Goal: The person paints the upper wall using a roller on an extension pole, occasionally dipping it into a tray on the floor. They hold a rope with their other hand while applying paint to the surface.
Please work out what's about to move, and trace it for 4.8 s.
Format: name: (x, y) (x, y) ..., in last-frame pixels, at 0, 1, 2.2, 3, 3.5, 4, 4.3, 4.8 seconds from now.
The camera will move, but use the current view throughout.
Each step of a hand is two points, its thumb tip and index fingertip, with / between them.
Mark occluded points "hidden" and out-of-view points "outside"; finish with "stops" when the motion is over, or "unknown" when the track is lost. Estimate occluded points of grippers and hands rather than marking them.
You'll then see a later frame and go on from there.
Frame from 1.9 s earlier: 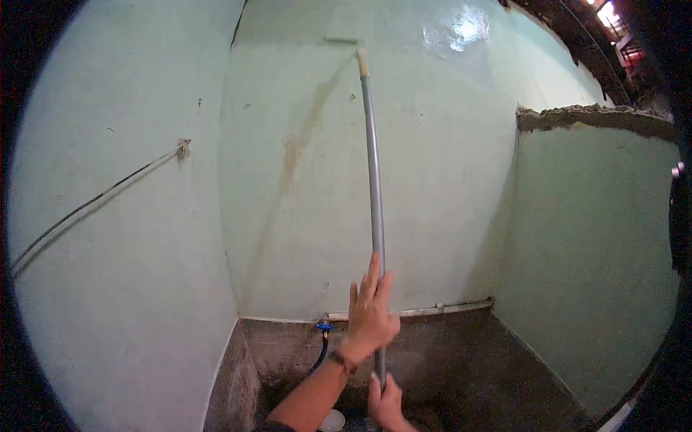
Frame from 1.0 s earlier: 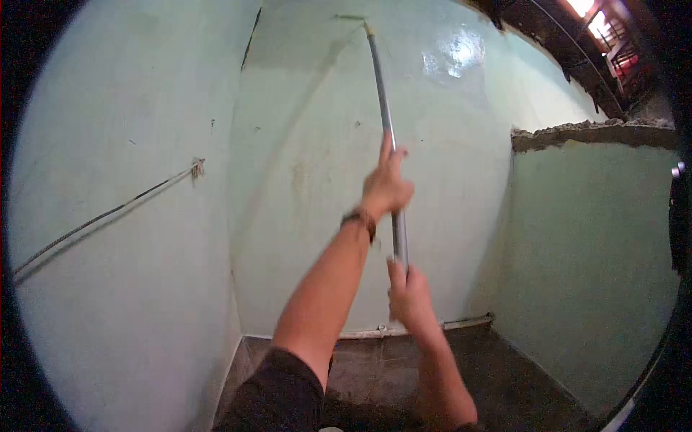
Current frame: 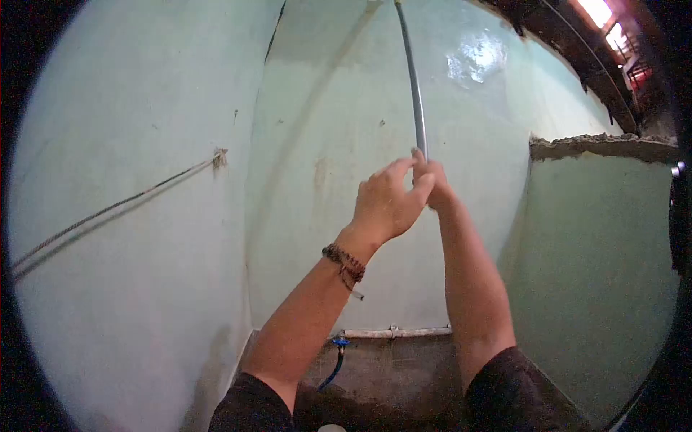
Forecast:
paint roller on grey extension pole: (416, 97) (420, 210) (445, 162) (451, 154) (428, 211) (445, 298) (455, 259) (462, 285)
left hand: (429, 180)/(411, 165) (425, 264)/(413, 254) (435, 289)/(410, 276) (398, 379)/(385, 369) (389, 379)/(381, 374) (389, 397)/(377, 392) (435, 393)/(424, 386) (475, 327)/(464, 298)
right hand: (411, 156)/(411, 176) (408, 337)/(396, 346) (444, 268)/(434, 282) (454, 254)/(445, 278) (412, 331)/(402, 345) (447, 428)/outside (456, 396)/(450, 409) (465, 427)/outside

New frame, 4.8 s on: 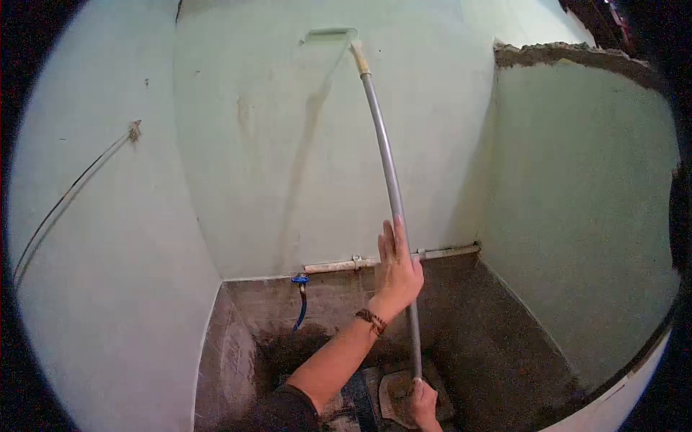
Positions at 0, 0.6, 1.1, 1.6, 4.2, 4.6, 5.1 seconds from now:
paint roller on grey extension pole: (397, 211) (381, 222) (397, 204) (371, 237) (386, 228) (397, 179) (384, 322)
left hand: (417, 264)/(394, 227) (391, 285)/(379, 240) (408, 270)/(394, 224) (393, 318)/(374, 292) (403, 311)/(387, 281) (402, 234)/(390, 191) (414, 400)/(404, 377)
right hand: (417, 384)/(414, 396) (386, 390)/(385, 402) (404, 376)/(400, 385) (403, 411)/(402, 416) (398, 393)/(406, 396) (388, 357)/(394, 360) (373, 402)/(379, 400)

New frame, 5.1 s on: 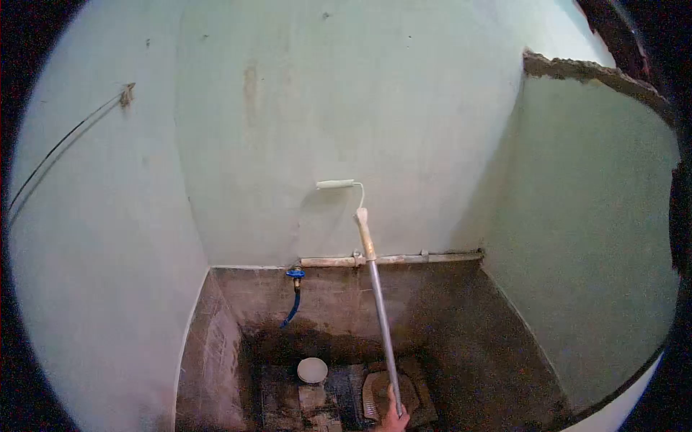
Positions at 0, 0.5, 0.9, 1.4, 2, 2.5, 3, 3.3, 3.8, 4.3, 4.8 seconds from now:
paint roller on grey extension pole: (385, 329) (328, 240) (322, 256) (352, 226) outside outside outside outside outside outside outside
left hand: (410, 413)/(401, 389) (344, 326)/(322, 296) (332, 348)/(312, 319) (363, 325)/(342, 293) outside (309, 427)/(313, 427) outside outside outside outside outside
right hand: (368, 414)/(374, 411) (340, 406)/(344, 409) (325, 414)/(331, 416) (353, 412)/(361, 413) unknown

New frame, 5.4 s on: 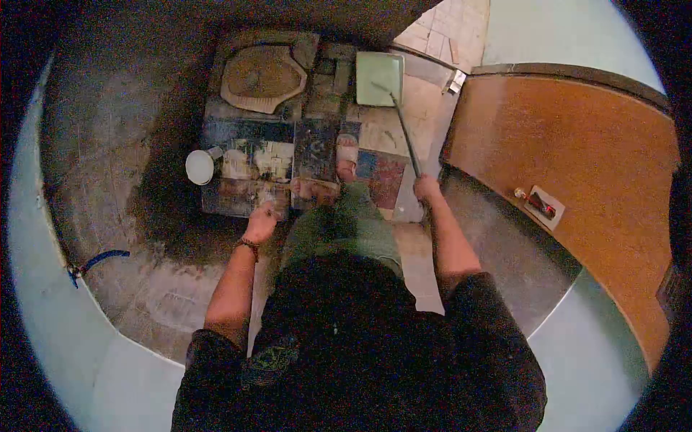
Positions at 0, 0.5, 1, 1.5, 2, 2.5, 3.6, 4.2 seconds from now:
paint roller on grey extension pole: (408, 137) (404, 143) (402, 134) (410, 178) (270, 69) hidden hidden hidden
left hand: (276, 214)/(273, 205) (269, 221)/(268, 214) (270, 222)/(267, 213) (257, 223)/(254, 212) (313, 182)/(290, 146) unknown
right hand: (412, 176)/(416, 179) (410, 183)/(410, 184) (404, 177)/(407, 178) (436, 263)/(447, 266) (429, 234)/(439, 229) (266, 300)/(252, 272) unknown

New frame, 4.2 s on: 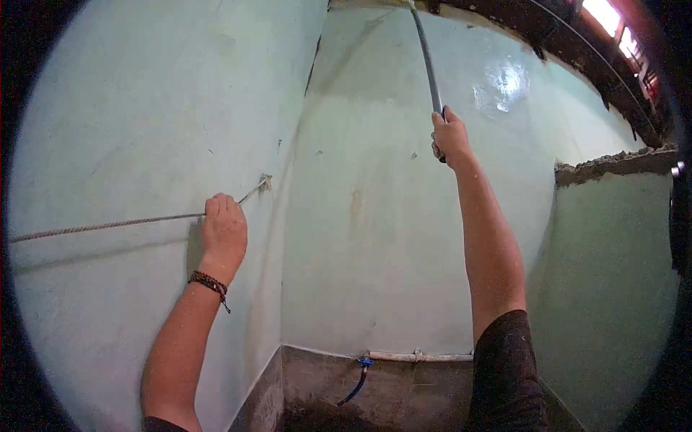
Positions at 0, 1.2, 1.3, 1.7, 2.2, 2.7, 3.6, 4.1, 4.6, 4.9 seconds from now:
paint roller on grey extension pole: (429, 70) (416, 65) (414, 79) (422, 69) (416, 109) (408, 86) (411, 79) (409, 152) (395, 196) (404, 137)
left hand: (233, 219)/(228, 210) (229, 231)/(227, 214) (229, 230)/(227, 213) (226, 230)/(225, 213) stops
right hand: (435, 114)/(441, 108) (422, 107)/(426, 104) (421, 130)/(429, 121) (434, 108)/(440, 105) (422, 185)/(437, 170) (412, 149)/(426, 138) (418, 132)/(431, 124) (402, 245)/(419, 230) (372, 307)/(390, 296) (390, 227)/(405, 220)

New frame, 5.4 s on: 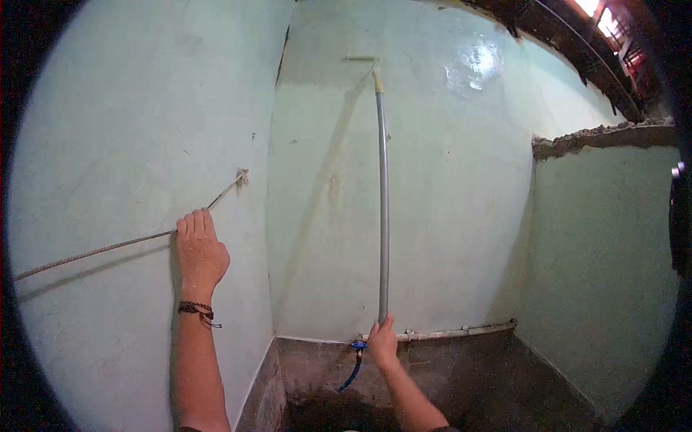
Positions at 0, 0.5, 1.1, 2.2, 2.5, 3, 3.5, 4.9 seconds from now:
paint roller on grey extension pole: (384, 200) (387, 212) (395, 227) (373, 234) (361, 267) (348, 260) (383, 202) (407, 235)
left hand: (211, 240)/(204, 212) (357, 286)/(349, 264) (406, 264)/(388, 247) (379, 285)/(359, 266) (364, 336)/(346, 315) (344, 324)/(329, 301) (387, 241)/(371, 223) (421, 289)/(401, 271)
right hand: (376, 321)/(388, 313) (379, 345)/(379, 342) (396, 360)/(387, 368) (359, 375)/(355, 384) (340, 415)/(335, 412) (317, 403)/(313, 399) (369, 326)/(361, 337) (410, 365)/(404, 373)

